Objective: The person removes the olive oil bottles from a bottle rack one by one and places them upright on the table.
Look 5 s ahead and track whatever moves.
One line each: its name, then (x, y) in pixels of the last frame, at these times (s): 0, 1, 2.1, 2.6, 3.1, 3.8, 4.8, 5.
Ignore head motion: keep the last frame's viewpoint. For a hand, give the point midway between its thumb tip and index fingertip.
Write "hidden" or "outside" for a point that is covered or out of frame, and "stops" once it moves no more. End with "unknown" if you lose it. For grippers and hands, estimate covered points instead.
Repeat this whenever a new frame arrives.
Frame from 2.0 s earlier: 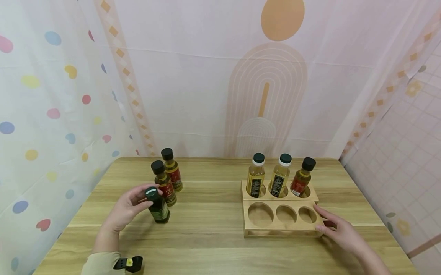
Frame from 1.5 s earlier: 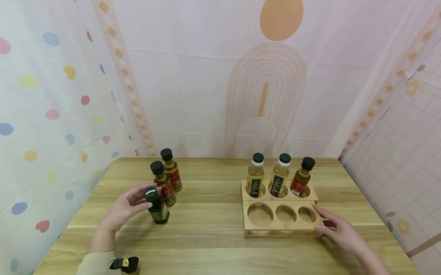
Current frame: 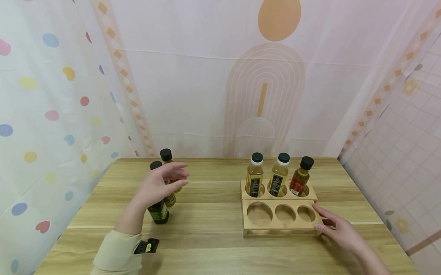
clear olive oil bottle with black label: (254, 176) (254, 176) (254, 176) (254, 176) (255, 177) (256, 177) (229, 165) (220, 168)
left hand: (178, 173) (225, 169) (246, 161) (247, 160) (249, 159) (251, 160) (221, 145) (211, 147)

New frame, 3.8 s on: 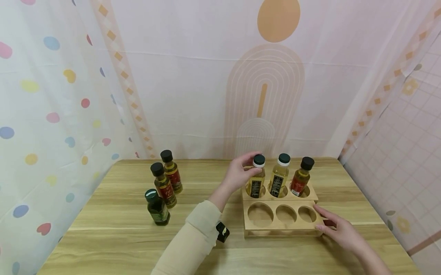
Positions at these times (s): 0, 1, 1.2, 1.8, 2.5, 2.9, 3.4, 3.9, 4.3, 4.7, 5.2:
clear olive oil bottle with black label: (256, 178) (230, 166) (220, 169) (201, 171) (194, 172) stops
left hand: (251, 161) (221, 146) (212, 148) (193, 151) (184, 152) (183, 151) (178, 153) (178, 165) (185, 172) (197, 177) (217, 184)

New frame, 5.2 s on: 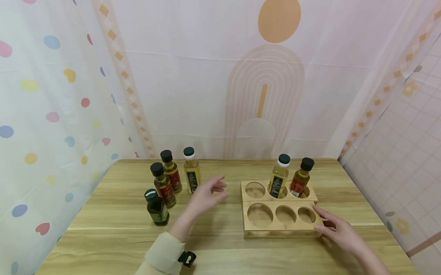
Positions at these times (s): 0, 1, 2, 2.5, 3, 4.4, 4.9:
clear olive oil bottle with black label: (278, 177) (278, 177) (278, 177) (278, 177) (278, 178) (276, 172) (262, 172)
left hand: (216, 184) (245, 186) (262, 169) (270, 163) (273, 161) (269, 152) (257, 151)

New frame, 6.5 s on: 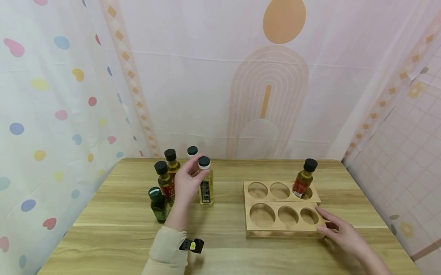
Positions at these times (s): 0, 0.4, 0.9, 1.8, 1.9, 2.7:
clear olive oil bottle with black label: (205, 182) (194, 183) stops
left hand: (197, 162) (185, 163) (181, 163) (181, 164) (181, 163) (193, 152)

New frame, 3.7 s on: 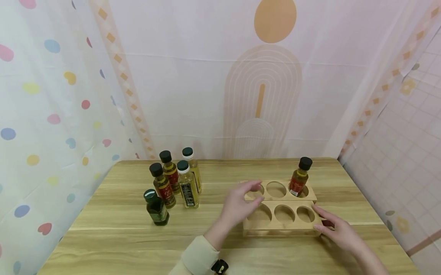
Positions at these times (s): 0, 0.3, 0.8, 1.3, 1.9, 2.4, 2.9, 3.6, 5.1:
olive oil bottle with red label: (299, 178) (299, 178) (299, 178) (299, 178) (299, 178) (300, 177) (301, 177) (302, 179) (291, 174)
left hand: (252, 189) (267, 198) (288, 198) (293, 186) (290, 173) (292, 169) (296, 167) (297, 165) (286, 158)

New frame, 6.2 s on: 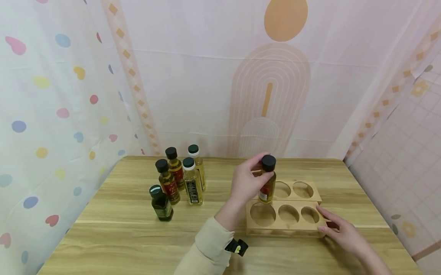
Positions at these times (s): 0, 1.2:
olive oil bottle with red label: (267, 180) (222, 193)
left hand: (261, 163) (215, 174)

